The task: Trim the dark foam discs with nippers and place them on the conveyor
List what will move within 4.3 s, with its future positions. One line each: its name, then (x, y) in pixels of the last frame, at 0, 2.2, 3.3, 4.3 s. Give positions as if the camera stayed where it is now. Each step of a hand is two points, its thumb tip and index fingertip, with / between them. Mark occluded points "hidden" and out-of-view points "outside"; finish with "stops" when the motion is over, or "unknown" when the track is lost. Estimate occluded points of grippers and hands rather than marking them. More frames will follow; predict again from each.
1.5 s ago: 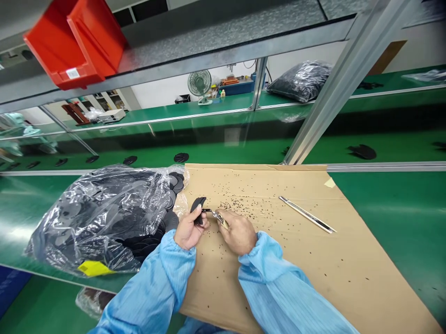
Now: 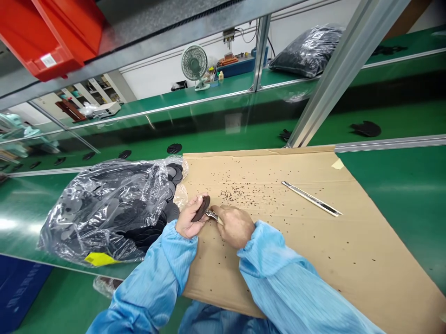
metal nippers with cream handles: (215, 216) (236, 184) (232, 200) (226, 207)
dark foam disc with tab: (201, 209) (215, 191) (215, 205) (213, 203)
thin dark oval pad: hidden (219, 178) (213, 205) (208, 203)
left hand: (204, 197)/(206, 196) (202, 197)/(206, 196) (213, 205)/(215, 198) (205, 199)/(213, 200)
right hand: (220, 221)/(212, 214) (224, 178)/(230, 178) (215, 202)/(219, 197) (213, 205)/(212, 201)

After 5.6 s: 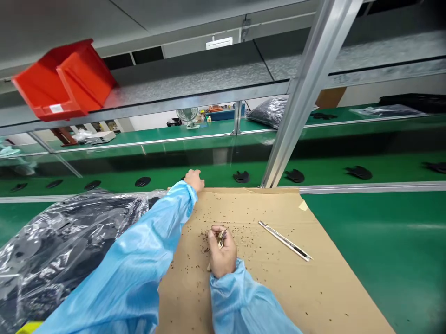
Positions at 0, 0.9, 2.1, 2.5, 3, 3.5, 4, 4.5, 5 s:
metal nippers with cream handles: (221, 240) (220, 239) (194, 246) (197, 247) (201, 242) (205, 240) (194, 249) (192, 253) (192, 256)
dark foam disc with tab: (185, 179) (175, 182) stops
dark foam disc with tab: (241, 177) (224, 176) (171, 241) (171, 241) (174, 237) (176, 229) (173, 241) (176, 245) (177, 247)
left hand: (204, 180)/(200, 172) (220, 175)/(220, 175) (176, 229)/(177, 222) (176, 229)/(177, 223) (179, 231)/(175, 226) (177, 229)/(176, 223) (178, 229)/(180, 225) (181, 234)/(183, 229) (182, 233)/(185, 230)
right hand: (211, 231)/(212, 229) (209, 233)/(218, 224) (191, 248)/(190, 235) (200, 251)/(190, 241) (200, 246)/(193, 236) (201, 242)/(198, 232) (194, 251)/(189, 238) (193, 257)/(187, 245) (197, 262)/(190, 253)

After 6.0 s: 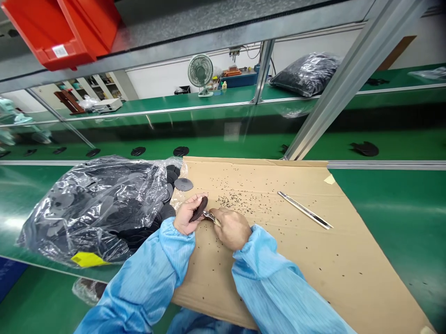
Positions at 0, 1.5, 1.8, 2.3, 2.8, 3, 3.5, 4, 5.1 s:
metal nippers with cream handles: (211, 217) (190, 181) (226, 175) (229, 205) (231, 202) (231, 203) (234, 203) (227, 211) (238, 206)
dark foam disc with tab: (199, 209) (226, 211) (222, 197) (215, 202) (212, 206) (212, 206) (211, 204) (214, 204) (199, 146)
thin dark oval pad: (183, 184) (181, 186) (212, 176) (212, 202) (215, 206) (214, 206) (212, 205) (211, 203) hidden
left hand: (204, 198)/(206, 196) (193, 220)/(206, 215) (200, 200)/(206, 198) (213, 202)/(214, 195) (215, 205)/(216, 198) (215, 206)/(215, 198) (214, 203)/(214, 197) (209, 197)/(215, 203) (208, 148)/(207, 141)
right hand: (216, 223)/(209, 217) (186, 185)/(185, 180) (213, 177)/(218, 177) (218, 202)/(220, 200) (218, 202)/(220, 197) (218, 203)/(221, 198) (217, 202)/(222, 201) (216, 207)/(215, 204) (230, 199)/(230, 199)

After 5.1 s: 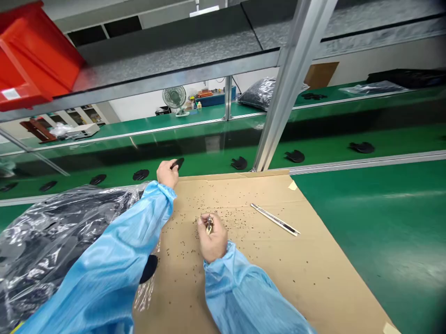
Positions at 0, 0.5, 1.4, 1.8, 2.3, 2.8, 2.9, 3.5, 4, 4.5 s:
metal nippers with cream handles: (209, 225) (219, 223) (209, 219) (194, 228) (188, 236) (190, 235) (189, 234) (190, 234) (195, 227) (193, 230)
dark foam disc with tab: (239, 163) (241, 163) (172, 224) (159, 230) (159, 231) (158, 232) (158, 232) (157, 231) (158, 224) (163, 226)
left hand: (180, 168)/(179, 162) (235, 163)/(225, 156) (172, 208)/(172, 204) (173, 220)/(171, 212) (172, 221)/(171, 217) (170, 222)/(168, 216) (170, 222)/(169, 216) (170, 221)/(168, 217) (170, 220)/(166, 212) (169, 218)/(169, 215)
right hand: (201, 220)/(201, 219) (212, 217)/(211, 215) (200, 219)/(207, 203) (189, 229)/(191, 210) (185, 236)/(183, 224) (188, 237)/(183, 224) (188, 237)/(183, 224) (194, 240)/(182, 230) (193, 231)/(189, 220) (191, 234)/(186, 223)

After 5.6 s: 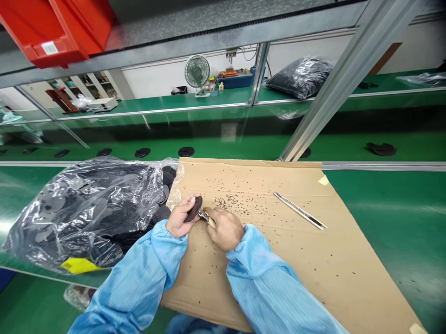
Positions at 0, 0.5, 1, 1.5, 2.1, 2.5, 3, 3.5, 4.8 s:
metal nippers with cream handles: (208, 218) (206, 216) (221, 206) (220, 206) (220, 207) (219, 207) (218, 208) stops
dark foam disc with tab: (194, 209) (194, 207) (196, 201) (192, 196) (194, 198) stops
right hand: (211, 223)/(204, 215) (210, 223)/(203, 216) (217, 208)/(214, 198) (217, 208)/(215, 197) (216, 208)/(214, 198) (215, 210)/(213, 199) (214, 211)/(212, 200) stops

